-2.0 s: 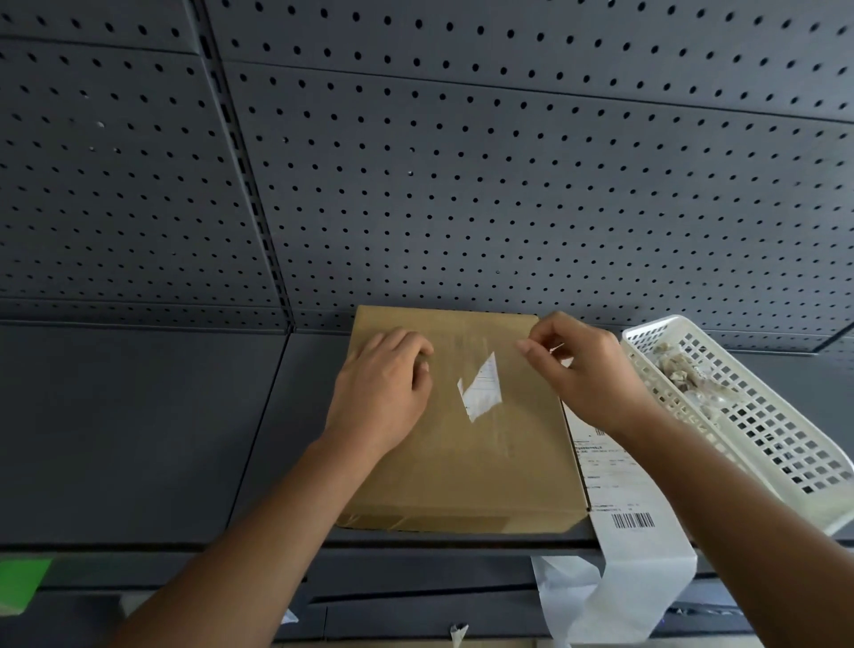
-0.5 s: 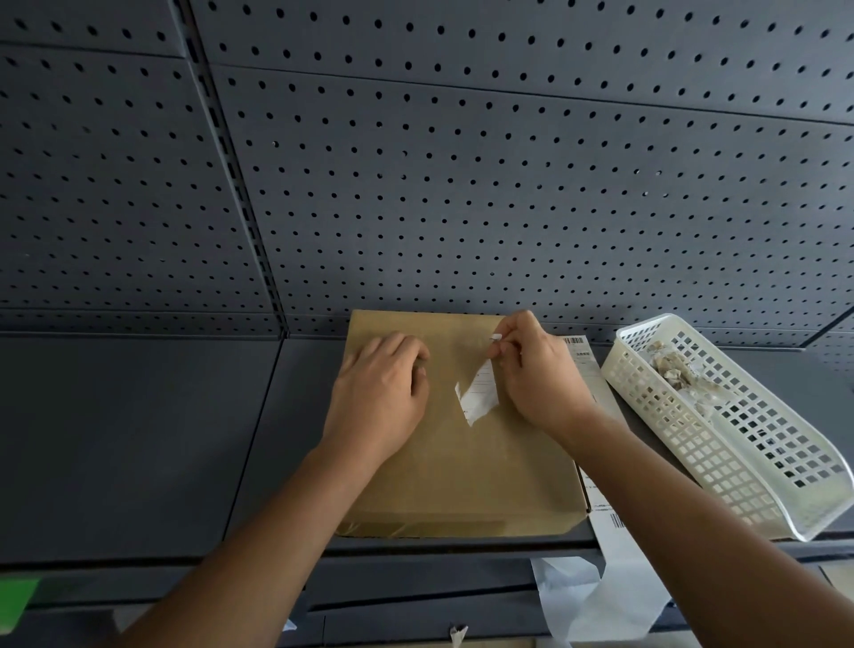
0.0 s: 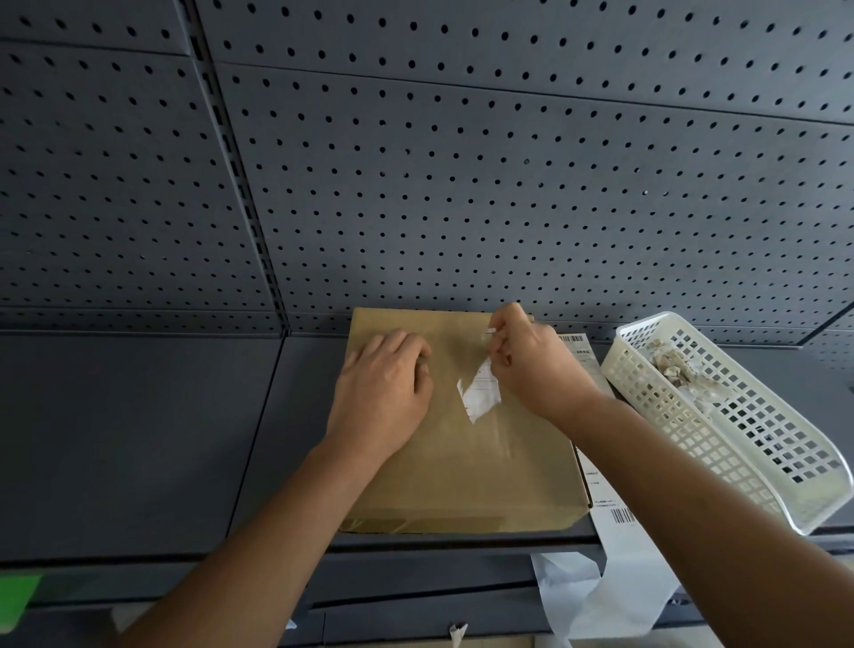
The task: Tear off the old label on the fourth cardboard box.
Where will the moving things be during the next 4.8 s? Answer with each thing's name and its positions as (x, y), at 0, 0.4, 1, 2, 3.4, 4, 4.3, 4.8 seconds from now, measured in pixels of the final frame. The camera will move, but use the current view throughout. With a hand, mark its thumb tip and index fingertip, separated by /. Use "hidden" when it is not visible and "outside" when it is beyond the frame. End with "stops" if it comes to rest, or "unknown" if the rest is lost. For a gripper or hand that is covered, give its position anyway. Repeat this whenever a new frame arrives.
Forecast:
small white label scrap: (490, 333) (481, 333) (485, 350) (529, 372) (667, 371) hidden hidden hidden
left hand: (418, 364)/(423, 357) (419, 362)/(425, 356) (416, 364)/(421, 356) (418, 360)/(423, 357) (424, 368)/(444, 358) stops
right hand: (504, 347)/(497, 332) (495, 350)/(490, 331) (494, 352)/(492, 346) (547, 362)/(524, 365) (688, 373)/(680, 386) (726, 332)/(704, 343) (533, 359)/(524, 358) (516, 361)/(503, 363)

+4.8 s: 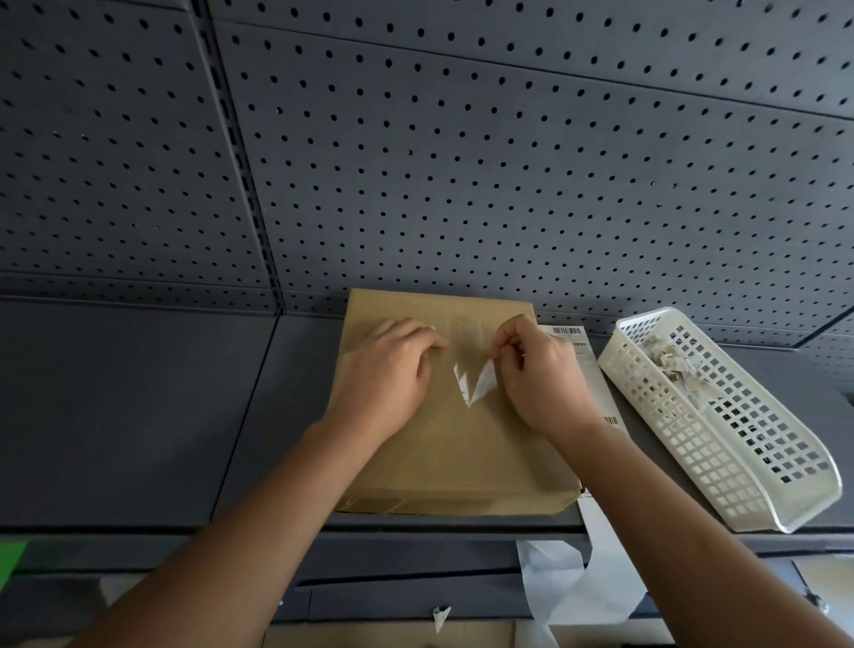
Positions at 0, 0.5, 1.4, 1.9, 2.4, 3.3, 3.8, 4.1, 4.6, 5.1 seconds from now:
torn white old label: (479, 383) (480, 383) (481, 381) (477, 384) (480, 383) (501, 398) (471, 370) (464, 353) (460, 356) (456, 348)
right hand: (513, 349)/(500, 350) (514, 348)/(500, 349) (517, 344)/(508, 341) (502, 353)/(492, 337) (506, 360)/(503, 350) (516, 382)/(512, 389) (480, 371)/(486, 368) (488, 351)/(472, 346) (485, 350)/(469, 346) (481, 345)/(463, 341)

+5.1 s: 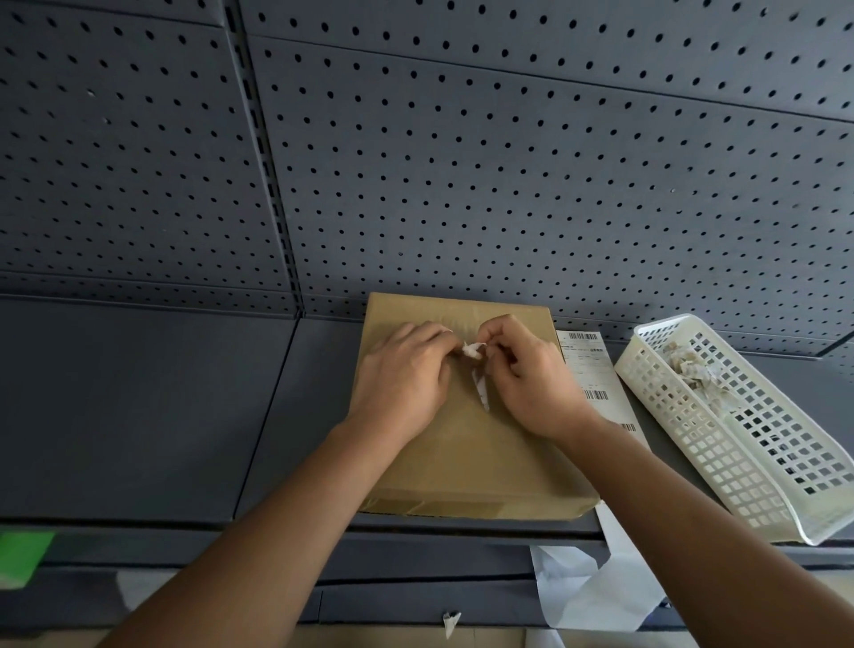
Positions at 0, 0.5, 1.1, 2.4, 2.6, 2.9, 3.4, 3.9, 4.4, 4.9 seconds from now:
torn white old label: (474, 353) (468, 366) (481, 351) (484, 360) (489, 360) stops
right hand: (498, 350)/(481, 346) (493, 359)/(476, 357) (493, 359)/(486, 344) (486, 367)/(490, 355) (500, 366)/(497, 355) (502, 366)/(498, 359) (506, 366)/(503, 360) (504, 365)/(502, 359) (503, 366)/(498, 360) (497, 373)/(499, 364)

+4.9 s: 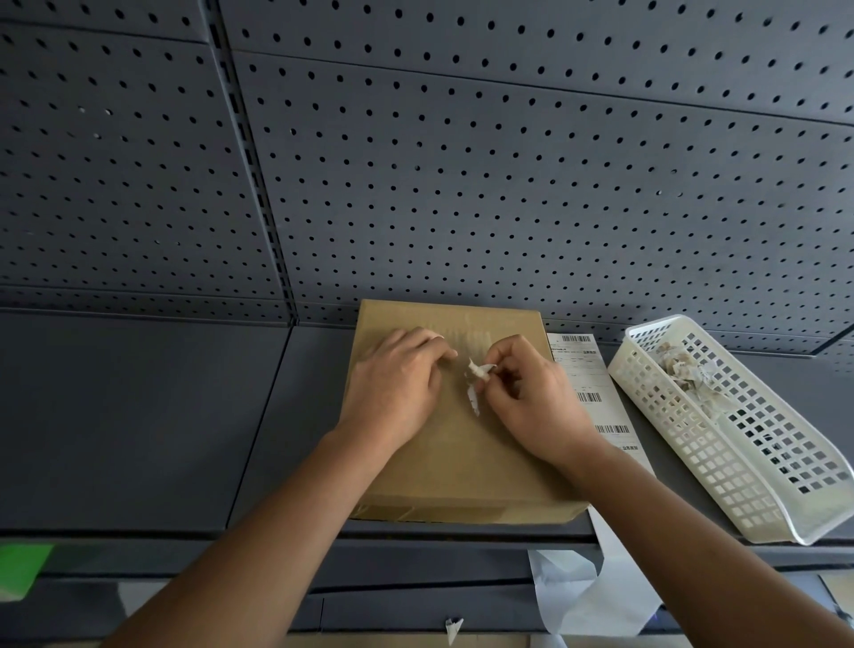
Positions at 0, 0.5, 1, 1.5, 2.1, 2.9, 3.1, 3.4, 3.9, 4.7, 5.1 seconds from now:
torn white old label: (479, 370) (483, 372) (482, 370) (483, 372) (494, 362) (470, 376) (486, 374) (474, 371) (467, 380) (628, 333) (686, 371)
right hand: (487, 378)/(488, 369) (492, 373)/(492, 366) (492, 372)/(489, 368) (494, 374)/(489, 370) (494, 370)/(497, 360) (480, 390)/(477, 366) (490, 386)/(494, 366) (473, 396)/(479, 365) (475, 392)/(476, 374) (637, 339)/(638, 338) (724, 381)/(705, 394)

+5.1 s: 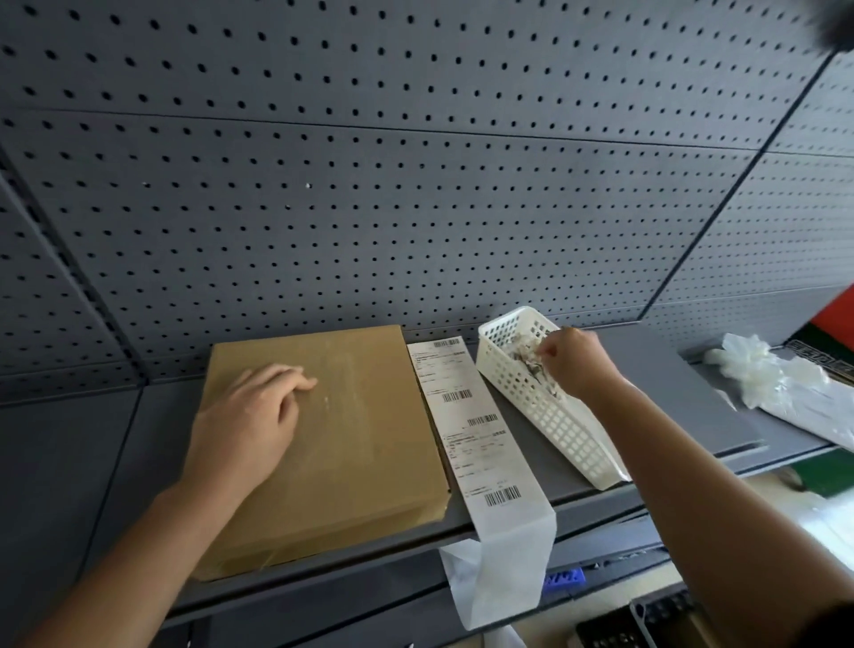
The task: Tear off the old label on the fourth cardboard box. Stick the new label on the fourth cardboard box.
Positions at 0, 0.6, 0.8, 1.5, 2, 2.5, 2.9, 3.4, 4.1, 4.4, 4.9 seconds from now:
torn white old label: (532, 355) (539, 354) (544, 351) (550, 352) hidden hidden hidden hidden hidden hidden hidden
long label backing strip: (502, 494) (502, 494) (502, 494) (502, 494) (502, 494) (497, 493) (505, 470) (495, 453) stops
new white barcode label: (488, 468) (488, 468) (488, 468) (488, 468) (488, 468) (484, 455) hidden hidden hidden hidden (486, 384)
left hand: (286, 394)/(309, 387) (288, 396)/(315, 386) (289, 395)/(316, 385) (288, 393)/(315, 384) (293, 394)/(315, 385) (408, 409)/(415, 414) (501, 435)/(492, 445) (500, 381)/(483, 381) (487, 388)/(490, 386) (482, 396)/(489, 386) (480, 396)/(488, 387)
right hand: (563, 358)/(551, 372) (561, 357)/(568, 368) (558, 354)/(559, 359) (595, 312)/(575, 305) (501, 517)/(486, 462) (511, 491)/(497, 468) (525, 415)/(510, 405) (520, 384)/(510, 374) (507, 382)/(499, 383) (513, 369)/(504, 377) (496, 390)/(498, 394)

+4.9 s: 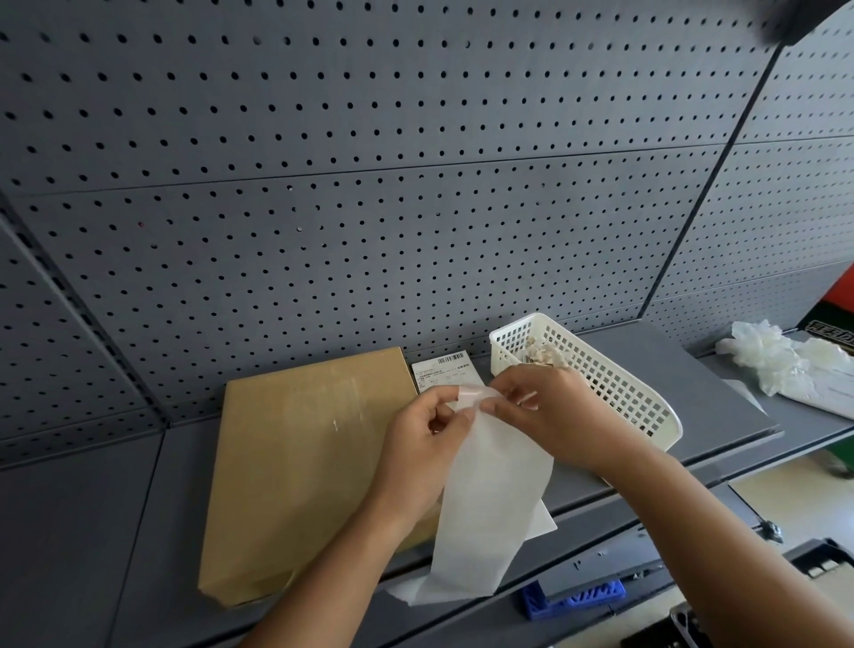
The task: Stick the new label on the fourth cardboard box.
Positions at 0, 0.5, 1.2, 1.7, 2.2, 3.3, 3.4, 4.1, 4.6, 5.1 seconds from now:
long label backing strip: (494, 468) (505, 459) (502, 436) (502, 455) (456, 446) stops
new white barcode label: (480, 395) (492, 351) (546, 269) (498, 261) (333, 376) (323, 444) (325, 446) (313, 451) stops
left hand: (471, 407)/(477, 398) (471, 431)/(477, 416) (458, 429)/(468, 430) (444, 384)/(440, 376) (321, 365)/(338, 356) (293, 427)/(278, 406) (294, 427)/(280, 407) (309, 434)/(298, 385) (315, 443)/(311, 394) (305, 467)/(283, 415)
right hand: (483, 400)/(488, 403) (507, 347)/(515, 358) (593, 206)/(583, 207) (518, 278)/(507, 275) (348, 463)/(333, 422) (359, 410)/(352, 386) (360, 412)/(352, 393) (327, 424)/(324, 391) (337, 432)/(328, 396) (352, 444)/(354, 402)

